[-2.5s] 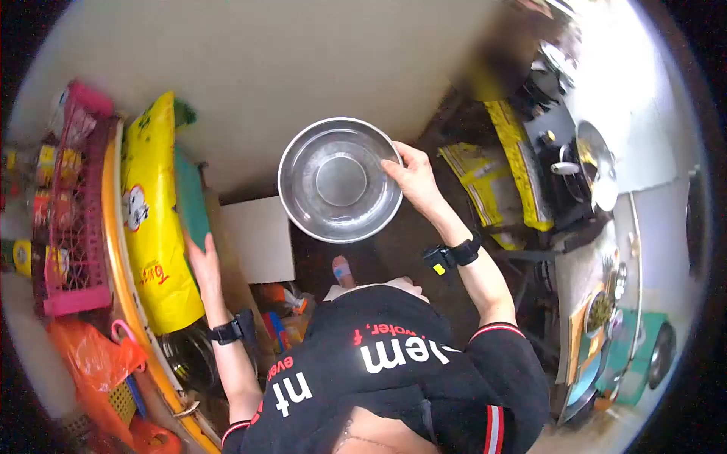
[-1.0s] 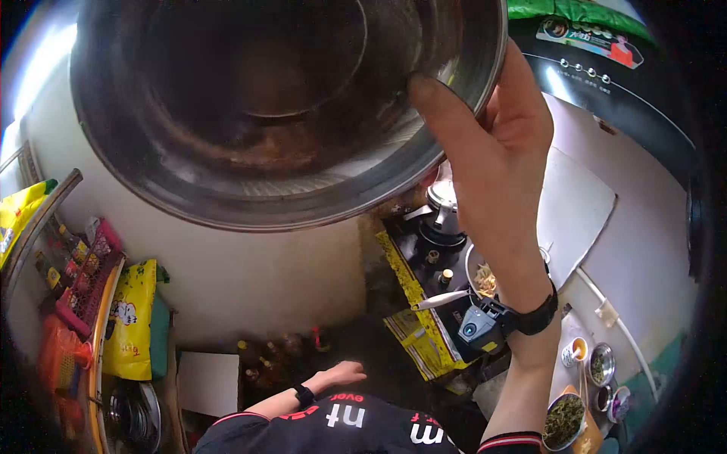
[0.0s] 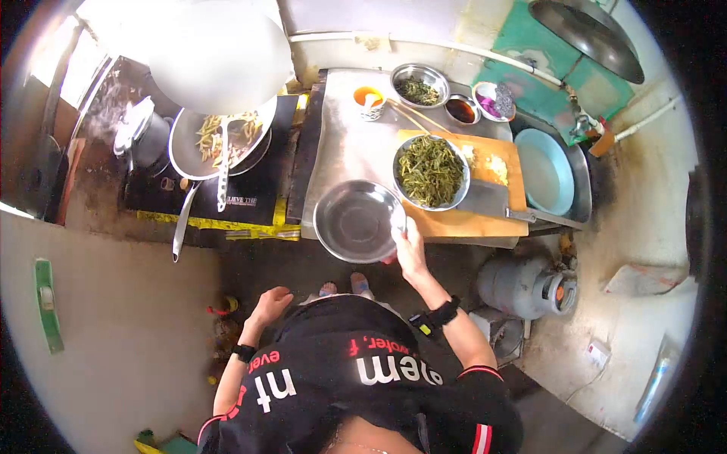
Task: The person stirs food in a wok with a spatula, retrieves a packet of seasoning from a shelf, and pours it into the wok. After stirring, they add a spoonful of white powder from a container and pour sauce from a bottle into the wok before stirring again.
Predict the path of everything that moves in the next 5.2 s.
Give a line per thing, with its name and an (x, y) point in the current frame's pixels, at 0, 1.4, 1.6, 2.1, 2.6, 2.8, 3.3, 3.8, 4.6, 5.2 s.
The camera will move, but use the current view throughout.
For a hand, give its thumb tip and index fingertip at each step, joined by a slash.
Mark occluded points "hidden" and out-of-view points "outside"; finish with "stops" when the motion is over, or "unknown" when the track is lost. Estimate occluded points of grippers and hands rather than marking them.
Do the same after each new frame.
shallow steel bowl: (359, 221) (336, 158) stops
metal spatula: (224, 165) (204, 95) (248, 88) (213, 79) (182, 122) (177, 134) (203, 137) (256, 74) (193, 109) (190, 126)
steel wok with long handle: (223, 136) (212, 128) (213, 127) (212, 126) (211, 127) (213, 127) stops
left hand: (290, 298)/(287, 291) (181, 220)/(191, 230) stops
right hand: (394, 228)/(394, 220) (180, 101)/(187, 100) (215, 65)/(222, 68) (199, 87)/(201, 86) (164, 123)/(165, 122) (150, 129)/(155, 131) (188, 154)/(187, 151) (231, 56)/(237, 61) (175, 109)/(174, 109) (163, 127)/(167, 127)

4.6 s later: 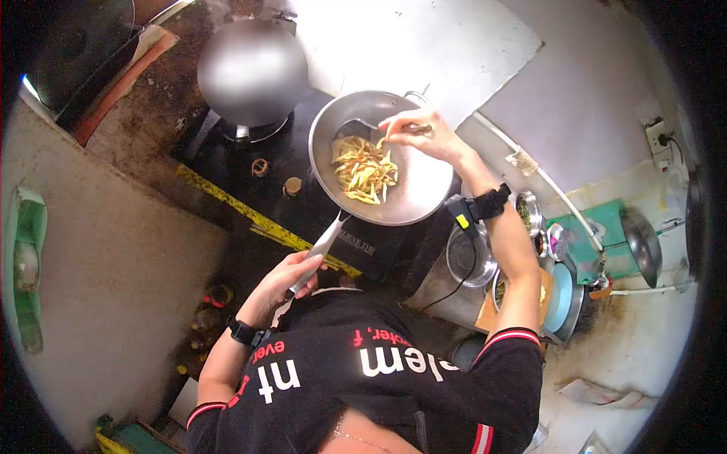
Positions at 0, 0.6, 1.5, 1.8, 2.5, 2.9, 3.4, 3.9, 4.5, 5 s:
metal spatula: (382, 128) (380, 153) (419, 142) (390, 172) (392, 179) (361, 189) (366, 194) stops
left hand: (320, 255)/(322, 268) (320, 255)/(323, 269) (309, 248)/(320, 266) (297, 252)/(305, 267) (275, 265)/(283, 280) (263, 301)/(275, 310) (277, 382)/(285, 382) outside outside outside
right hand: (397, 134)/(394, 132) (392, 155)/(392, 157) (427, 172)/(423, 161) (405, 218)/(397, 213) (391, 227)/(389, 221) (366, 246)/(359, 238) (363, 308)/(357, 302) outside unknown

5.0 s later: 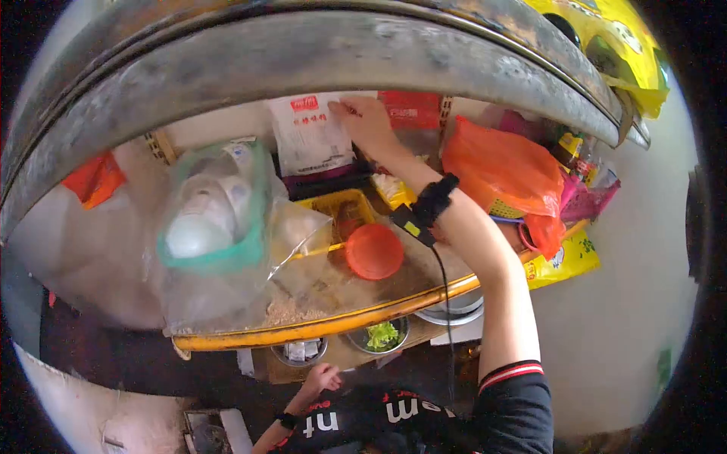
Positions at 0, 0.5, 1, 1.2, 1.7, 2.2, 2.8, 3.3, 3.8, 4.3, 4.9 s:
white and red seasoning packet: (311, 131) (565, 333) outside hidden hidden hidden hidden hidden hidden hidden hidden
left hand: (337, 368)/(338, 374) (481, 386)/(503, 358) outside unknown
right hand: (331, 107)/(338, 111) (592, 333)/(578, 340) outside unknown

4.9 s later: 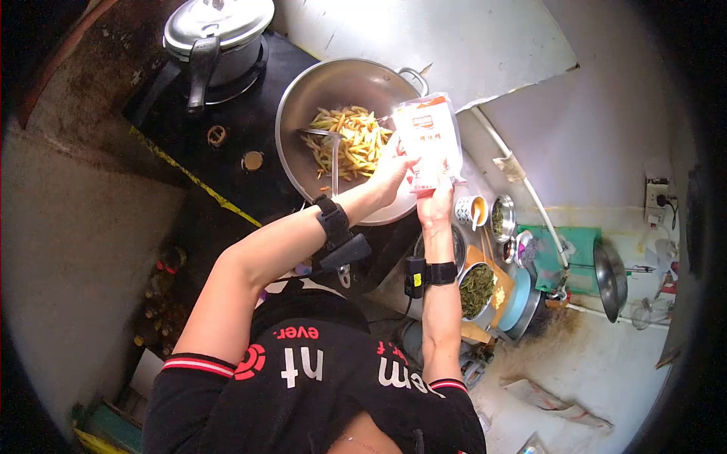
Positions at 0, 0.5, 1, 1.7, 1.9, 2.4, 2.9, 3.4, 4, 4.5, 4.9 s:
metal spatula: (335, 182) (335, 182) (335, 182) (335, 182) (335, 182) (335, 182) hidden hidden hidden (337, 196) (345, 167)
white and red seasoning packet: (428, 142) (416, 140) (424, 163) (460, 174) (426, 203) outside outside outside hidden hidden hidden
left hand: (424, 157)/(418, 132) (411, 160)/(404, 135) (420, 178)/(414, 156) (450, 224)/(450, 176) (419, 253)/(412, 222) outside outside (303, 453)/(303, 451) (268, 432)/(265, 428) (230, 376)/(229, 370) (235, 278)/(244, 275)
right hand: (444, 161)/(432, 150) (437, 161)/(424, 150) (444, 183)/(430, 173) (466, 214)/(437, 170) (446, 238)/(398, 186) (268, 449)/(223, 422) outside outside outside (358, 281)/(370, 264) (356, 242)/(362, 202)

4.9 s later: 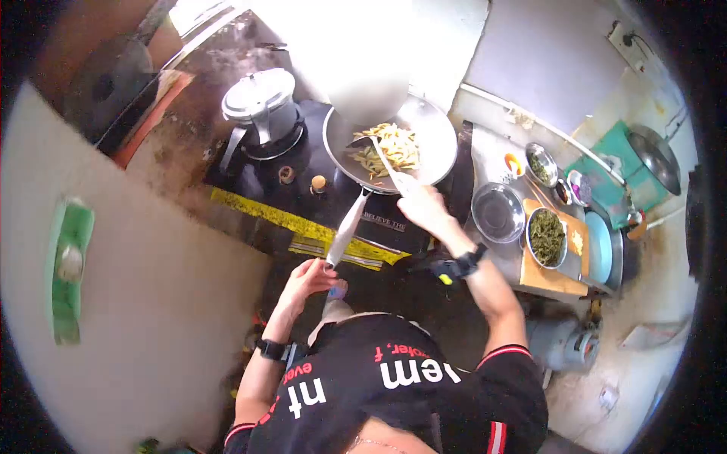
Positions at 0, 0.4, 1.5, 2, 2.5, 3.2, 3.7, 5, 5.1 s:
metal spatula: (386, 166) (430, 179) (393, 150) (430, 186) (401, 159) (418, 146) (413, 189) (406, 151) (421, 165)
left hand: (319, 262)/(328, 264) (352, 222)/(360, 241) (353, 223)/(356, 240) stops
right hand: (408, 202)/(400, 171) (447, 225)/(441, 197) (405, 175)/(401, 154) (461, 217)/(447, 191) (414, 184)/(412, 166) (419, 160)/(422, 157) (437, 217)/(427, 192) (422, 178)/(420, 160) (446, 193)/(437, 172)

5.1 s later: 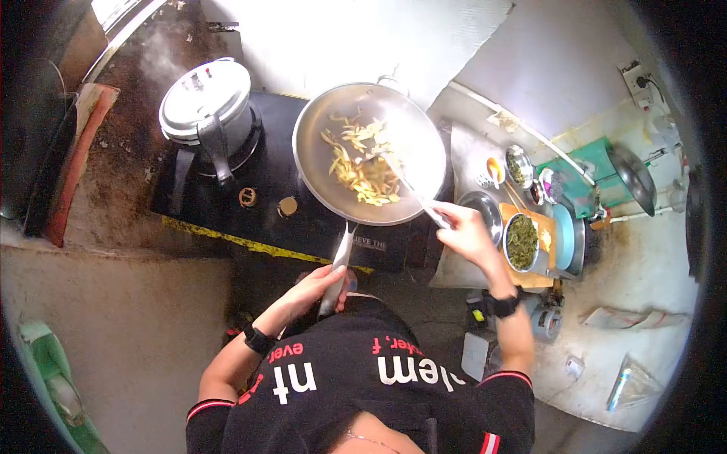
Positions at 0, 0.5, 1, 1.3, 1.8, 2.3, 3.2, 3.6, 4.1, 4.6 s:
metal spatula: (408, 184) (397, 166) (442, 221) (421, 166) (391, 142) (418, 211) (424, 210) (418, 172) (428, 203) (361, 176)
right hand: (445, 232)/(434, 205) (421, 212)/(418, 190) (483, 265)/(465, 237) (443, 214)/(438, 188) (411, 187)/(409, 167) (458, 264)/(445, 233) (451, 266)/(446, 235) (432, 222)/(432, 197) (465, 252)/(454, 220) (382, 229)/(377, 202)

